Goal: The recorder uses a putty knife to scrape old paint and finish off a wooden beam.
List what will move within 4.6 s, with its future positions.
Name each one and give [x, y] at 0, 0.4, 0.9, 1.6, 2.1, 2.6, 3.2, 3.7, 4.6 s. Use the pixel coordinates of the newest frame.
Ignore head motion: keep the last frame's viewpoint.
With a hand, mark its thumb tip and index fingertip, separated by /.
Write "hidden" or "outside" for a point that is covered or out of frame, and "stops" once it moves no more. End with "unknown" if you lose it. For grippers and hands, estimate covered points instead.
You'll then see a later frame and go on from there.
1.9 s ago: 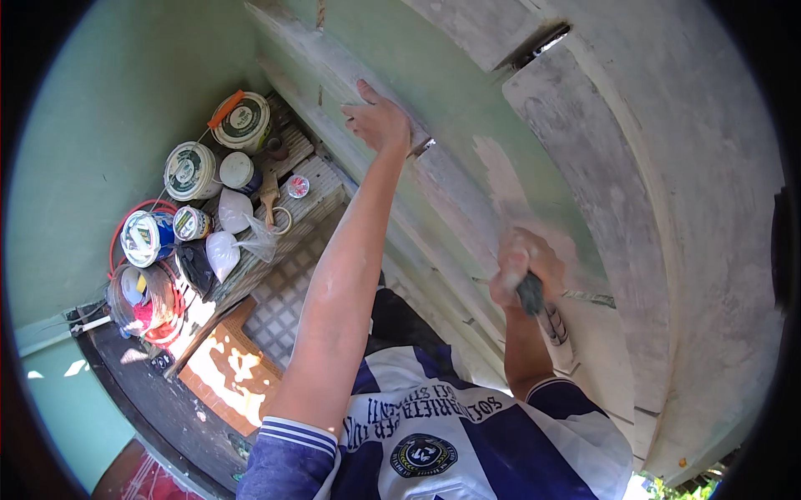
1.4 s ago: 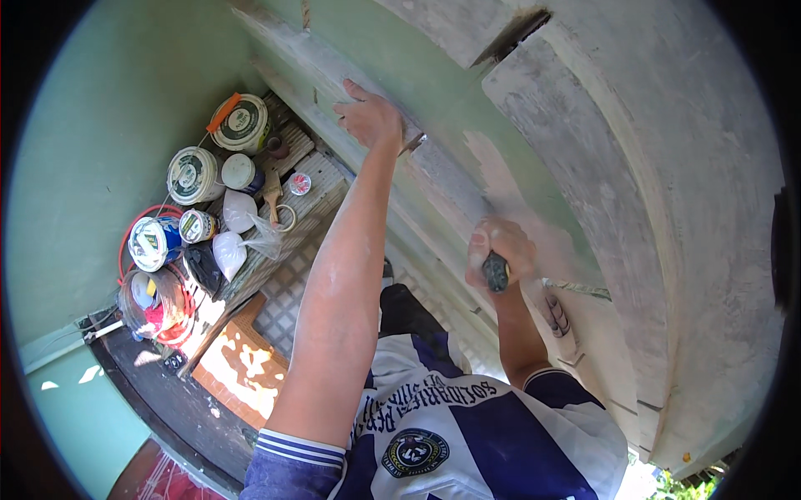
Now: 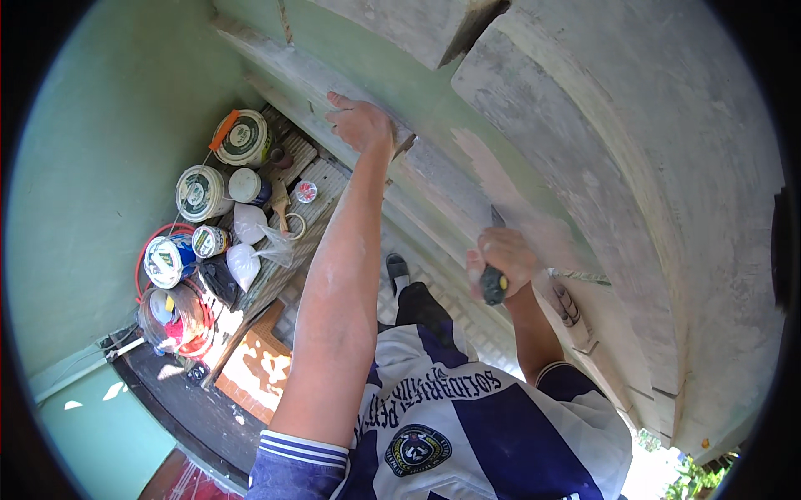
putty knife with dark handle: [494, 265] [488, 253] [491, 273] [505, 263] [499, 253] [502, 261] [490, 254] [480, 256] [491, 267]
right hand: [479, 252]/[496, 271] [471, 248]/[490, 269] [460, 238]/[482, 261] [479, 234]/[487, 252] [485, 230]/[492, 249] [478, 233]/[494, 255] [462, 230]/[481, 251] [461, 235]/[481, 257] [461, 255]/[485, 271]

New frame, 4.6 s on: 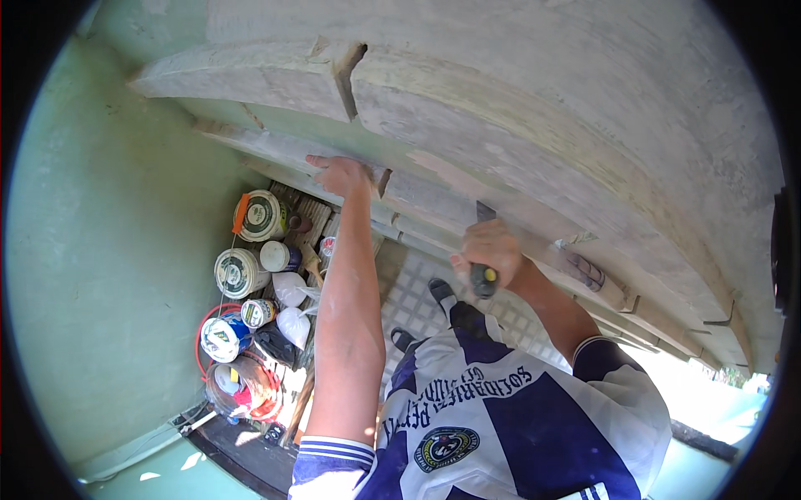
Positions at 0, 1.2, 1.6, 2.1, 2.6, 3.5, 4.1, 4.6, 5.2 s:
putty knife with dark handle: [483, 260] [485, 274] [473, 262] [462, 270] [466, 261] [446, 253] [440, 250] [436, 240] [432, 249]
right hand: [452, 258]/[479, 266] [452, 272]/[481, 278] [444, 261]/[473, 268] [430, 266]/[453, 274] [431, 272]/[454, 276] [418, 266]/[432, 260] [409, 269]/[418, 262] [406, 273]/[417, 260] [405, 263]/[409, 247]

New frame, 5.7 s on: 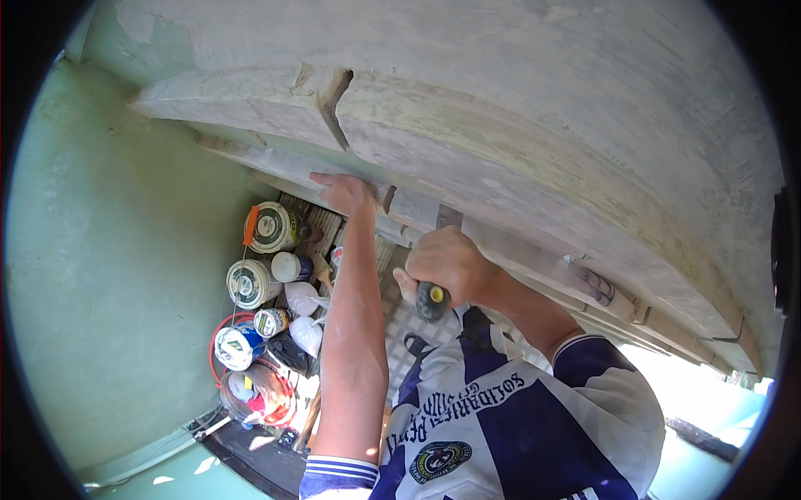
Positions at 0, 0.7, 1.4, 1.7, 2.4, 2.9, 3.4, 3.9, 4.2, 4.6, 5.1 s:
putty knife with dark handle: [436, 278] [436, 282] [436, 280] [430, 259] [426, 253] [425, 261] [426, 261] [429, 271] stops
right hand: [411, 289]/[413, 274] [394, 275]/[421, 277] [399, 273]/[421, 278] [397, 275]/[420, 275] [403, 280]/[406, 265] [399, 268]/[417, 262] [402, 288]/[406, 266] [406, 293]/[401, 266] [406, 293]/[401, 271] [410, 293]/[401, 271] [402, 284]/[405, 271]

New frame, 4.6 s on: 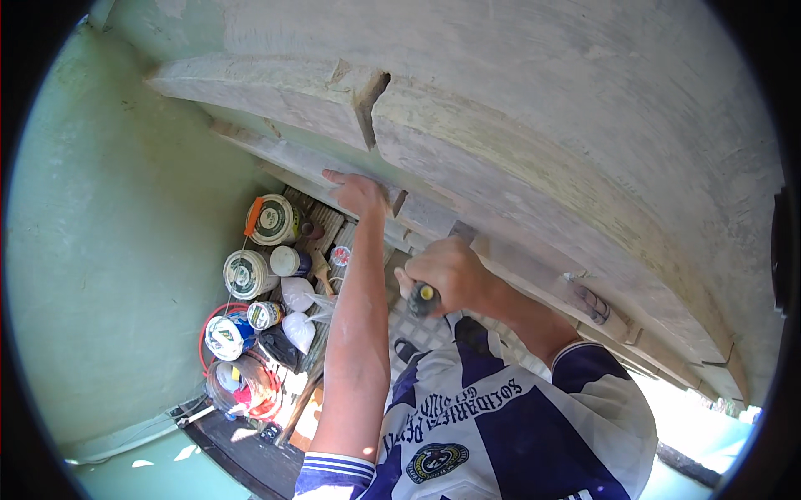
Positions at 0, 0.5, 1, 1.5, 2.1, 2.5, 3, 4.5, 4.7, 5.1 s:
putty knife with dark handle: [433, 280] [431, 280] [423, 272] [424, 265] [423, 272] [425, 269] [431, 267] [453, 294] [442, 279] [437, 280]
right hand: [413, 299]/[407, 276] [406, 289]/[411, 276] [399, 287]/[396, 274] [406, 287]/[396, 270] [403, 285]/[397, 269] [399, 269]/[423, 273] [401, 279]/[418, 271] [415, 290]/[431, 286] [411, 285]/[434, 288] [408, 275]/[436, 281]

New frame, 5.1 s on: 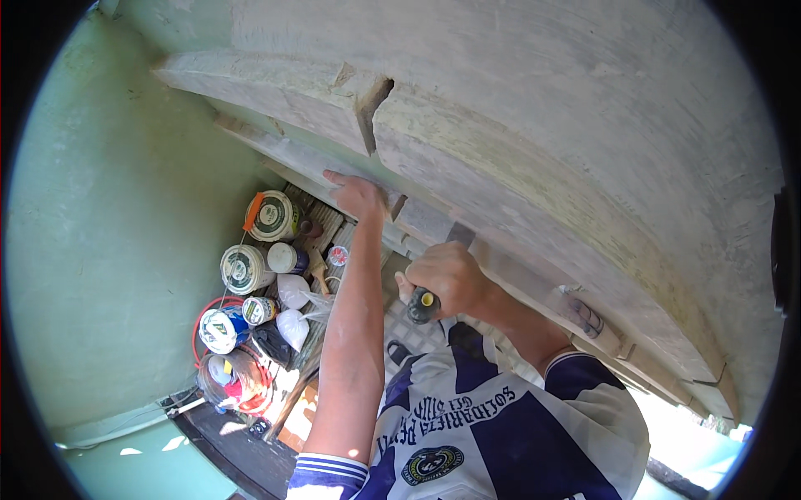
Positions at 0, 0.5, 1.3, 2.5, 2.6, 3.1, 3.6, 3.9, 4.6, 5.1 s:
putty knife with dark handle: [432, 286] [441, 277] [451, 290] [469, 273] [456, 280] [476, 290] [461, 271] [446, 263] [435, 269] [438, 272]
right hand: [404, 279]/[430, 287] [412, 277]/[433, 280] [413, 271]/[437, 281] [439, 260]/[447, 263] [433, 255]/[444, 259] [428, 260]/[452, 267] [434, 250]/[442, 262] [428, 247]/[441, 258] [412, 252]/[434, 263] [408, 259]/[432, 268]

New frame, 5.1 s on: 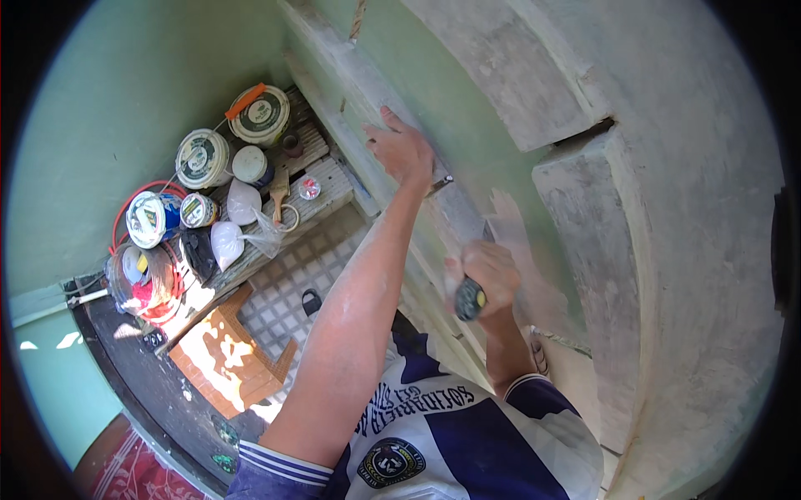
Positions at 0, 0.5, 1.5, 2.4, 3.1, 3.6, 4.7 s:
putty knife with dark handle: [472, 282] [469, 294] [460, 275] [470, 276] [479, 280] [488, 264] [496, 288]
right hand: [446, 254]/[467, 276] [441, 254]/[463, 278] [431, 262]/[453, 282] [439, 253]/[465, 278] [445, 262]/[471, 287] [471, 243]/[486, 270] [464, 249]/[479, 273]

